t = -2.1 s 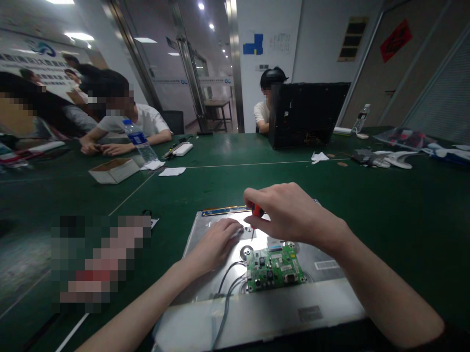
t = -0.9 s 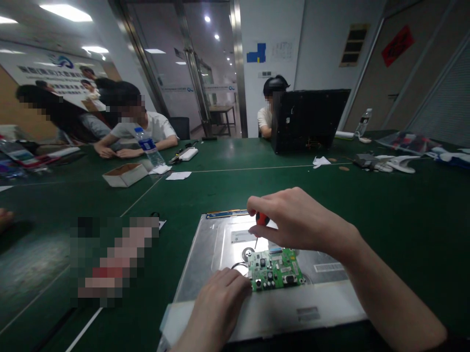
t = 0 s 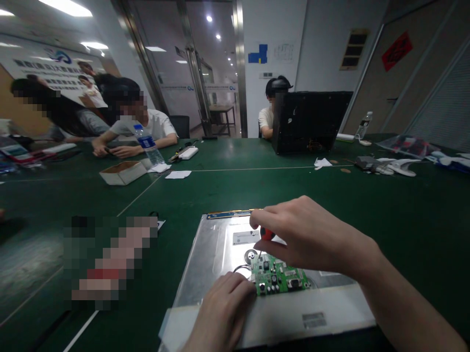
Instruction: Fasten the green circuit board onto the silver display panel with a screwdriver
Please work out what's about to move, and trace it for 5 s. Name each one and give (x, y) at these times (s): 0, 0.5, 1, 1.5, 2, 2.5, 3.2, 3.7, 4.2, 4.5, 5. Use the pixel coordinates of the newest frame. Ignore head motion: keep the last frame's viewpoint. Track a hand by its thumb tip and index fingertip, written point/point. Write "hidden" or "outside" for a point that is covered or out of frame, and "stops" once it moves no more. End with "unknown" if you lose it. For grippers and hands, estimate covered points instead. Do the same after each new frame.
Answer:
red-handled screwdriver: (266, 238) (264, 252) (264, 261) (264, 262) (254, 278) (254, 278) (255, 280) (255, 274) stops
right hand: (260, 244)/(262, 237) (262, 257)/(262, 253) (261, 263)/(263, 262) (262, 267)/(262, 265) (255, 282)/(254, 277) (253, 283)/(252, 279) (252, 283)/(253, 277) (256, 277)/(255, 273) (260, 280)/(255, 274) (257, 282)/(255, 272) (255, 278)/(253, 270)

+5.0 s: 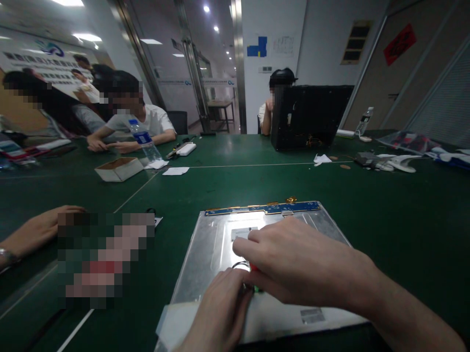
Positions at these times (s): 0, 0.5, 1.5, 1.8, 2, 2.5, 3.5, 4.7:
right hand: (252, 276)/(250, 267) (257, 277)/(251, 272) (255, 284)/(251, 274) (256, 281)/(249, 273) (252, 277)/(249, 270) (255, 279)/(250, 272) (258, 290)/(249, 279) (258, 289)/(252, 278)

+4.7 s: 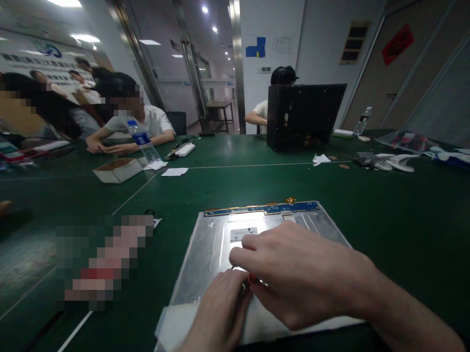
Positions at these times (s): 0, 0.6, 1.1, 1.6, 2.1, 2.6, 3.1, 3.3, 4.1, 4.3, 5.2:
right hand: (256, 290)/(250, 279) (254, 288)/(249, 276) (253, 278)/(248, 272) (256, 280)/(249, 273) (256, 284)/(250, 276) (253, 280)/(249, 273) (251, 280)/(249, 272) (253, 285)/(249, 275) (260, 288)/(250, 277) (253, 280)/(249, 273) (255, 287)/(249, 277)

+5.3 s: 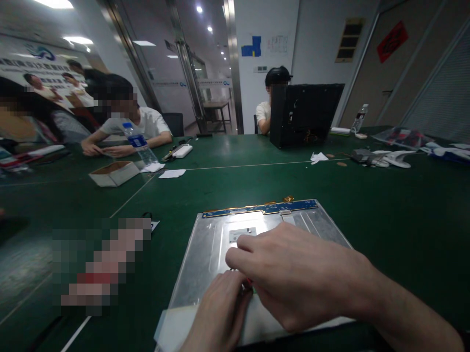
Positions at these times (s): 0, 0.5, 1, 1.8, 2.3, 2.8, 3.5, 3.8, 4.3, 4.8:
red-handled screwdriver: (248, 283) (250, 279) (249, 278) (248, 282) (248, 279) (248, 272) (250, 271) (249, 275) stops
right hand: (257, 294)/(247, 281) (252, 288)/(246, 277) (251, 287)/(246, 275) (257, 293)/(247, 281) (256, 290)/(248, 279) (246, 277)/(246, 270) (253, 281)/(248, 270) (254, 278)/(248, 274) (261, 292)/(250, 281) (252, 281)/(249, 274)

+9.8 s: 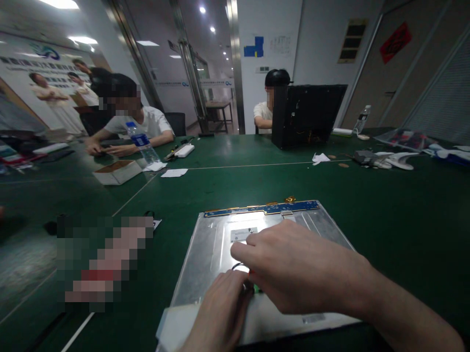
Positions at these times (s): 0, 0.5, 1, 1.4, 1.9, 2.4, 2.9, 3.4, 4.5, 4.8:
right hand: (258, 281)/(251, 274) (242, 273)/(249, 264) (257, 283)/(245, 275) (238, 278)/(249, 265) (245, 283)/(247, 269) (251, 282)/(248, 270) (255, 287)/(241, 278) (250, 276)/(246, 270) (250, 279)/(248, 270) (240, 297)/(246, 274)

